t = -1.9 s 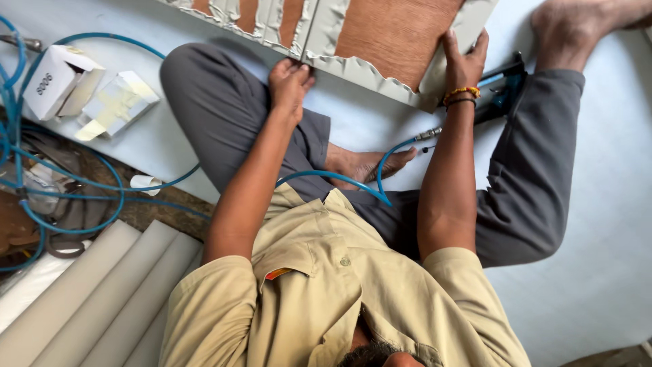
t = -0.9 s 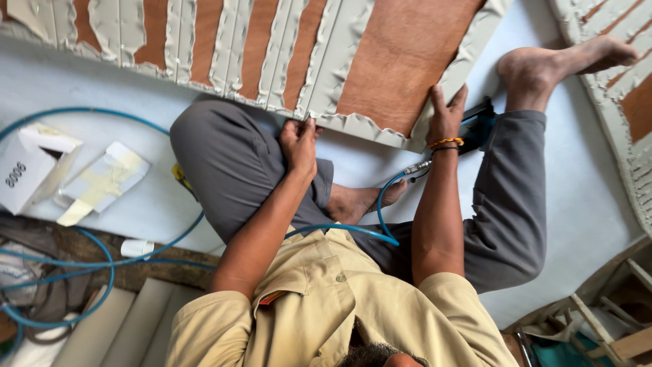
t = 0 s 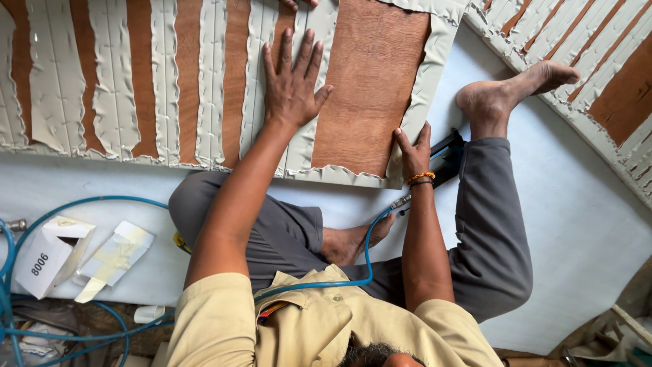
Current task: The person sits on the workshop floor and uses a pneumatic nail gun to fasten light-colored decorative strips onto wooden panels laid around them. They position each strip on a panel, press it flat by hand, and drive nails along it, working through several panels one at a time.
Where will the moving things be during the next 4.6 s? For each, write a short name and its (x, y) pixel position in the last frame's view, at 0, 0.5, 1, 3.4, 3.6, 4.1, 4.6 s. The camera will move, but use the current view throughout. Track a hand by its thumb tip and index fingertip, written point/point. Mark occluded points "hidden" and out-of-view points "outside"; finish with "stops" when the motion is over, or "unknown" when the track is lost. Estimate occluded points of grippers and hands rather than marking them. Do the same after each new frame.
blue and black pneumatic nail gun with air hose: (447, 156) (447, 156) (447, 156) (417, 225) (437, 242) (454, 214) (428, 212)
left hand: (333, 83)/(320, 38) (329, 88)/(314, 43) (327, 85)/(312, 39) (334, 75)/(317, 28) (331, 78)/(310, 35) (287, 153)/(292, 164) (285, 144)/(288, 144)
right hand: (396, 130)/(413, 117) (394, 132)/(412, 118) (393, 131)/(411, 117) (399, 236)/(406, 232) (410, 253)/(419, 246) (424, 231)/(434, 222) (401, 234)/(411, 219)

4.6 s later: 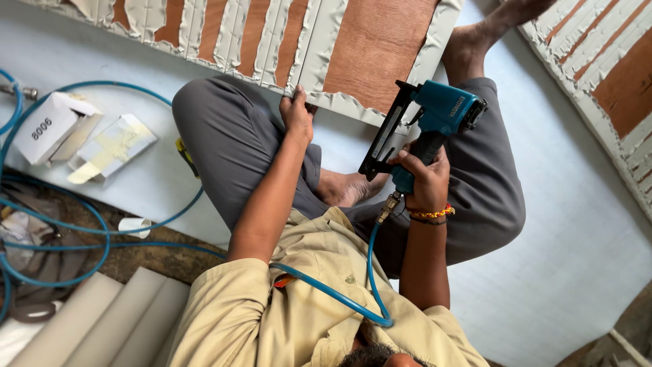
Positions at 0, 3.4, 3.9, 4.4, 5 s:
blue and black pneumatic nail gun with air hose: (432, 120) hidden hidden outside outside
left hand: (300, 81)/(302, 83) (307, 110)/(309, 123) (336, 27)/(330, 12) (350, 0)/outside outside

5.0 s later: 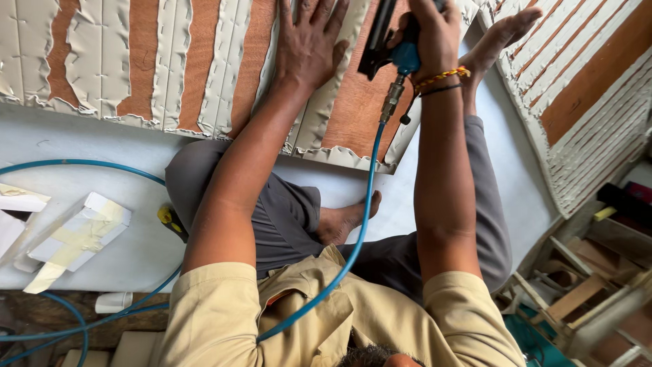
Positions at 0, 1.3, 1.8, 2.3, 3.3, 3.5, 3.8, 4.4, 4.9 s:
blue and black pneumatic nail gun with air hose: (397, 36) (373, 12) (434, 33) (403, 150) (336, 152) (341, 147) (339, 148) (333, 150) (328, 148)
left hand: (346, 35)/outside (354, 32)/outside (357, 33)/outside (314, 62)/(307, 56) (312, 136)/(316, 137) (316, 137)/(314, 138) (313, 141)/(313, 142) (304, 139)/(315, 140) (304, 132)/(313, 142)
right hand: outside/(413, 1) outside (424, 52)/(417, 48) (391, 165)/(386, 163) (328, 170)/(327, 171) (333, 169)/(331, 167) (331, 171)/(328, 165) (326, 172)/(322, 162) (318, 169)/(317, 165)

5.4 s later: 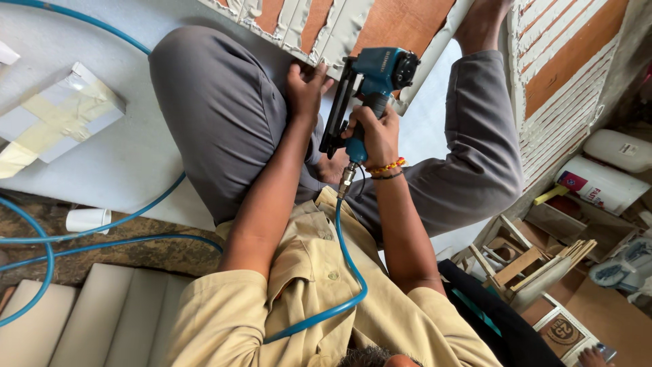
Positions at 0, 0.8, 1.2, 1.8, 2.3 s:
blue and black pneumatic nail gun with air hose: (373, 86) (352, 76) (366, 75) outside outside
left hand: (323, 59)/(318, 58) (310, 55)/(315, 62) (310, 56)/(312, 58) (320, 59)/(315, 55) (327, 66)/(319, 62)
right hand: (357, 107)/(356, 100) (341, 99)/(338, 92) (357, 96)/(357, 90) outside outside

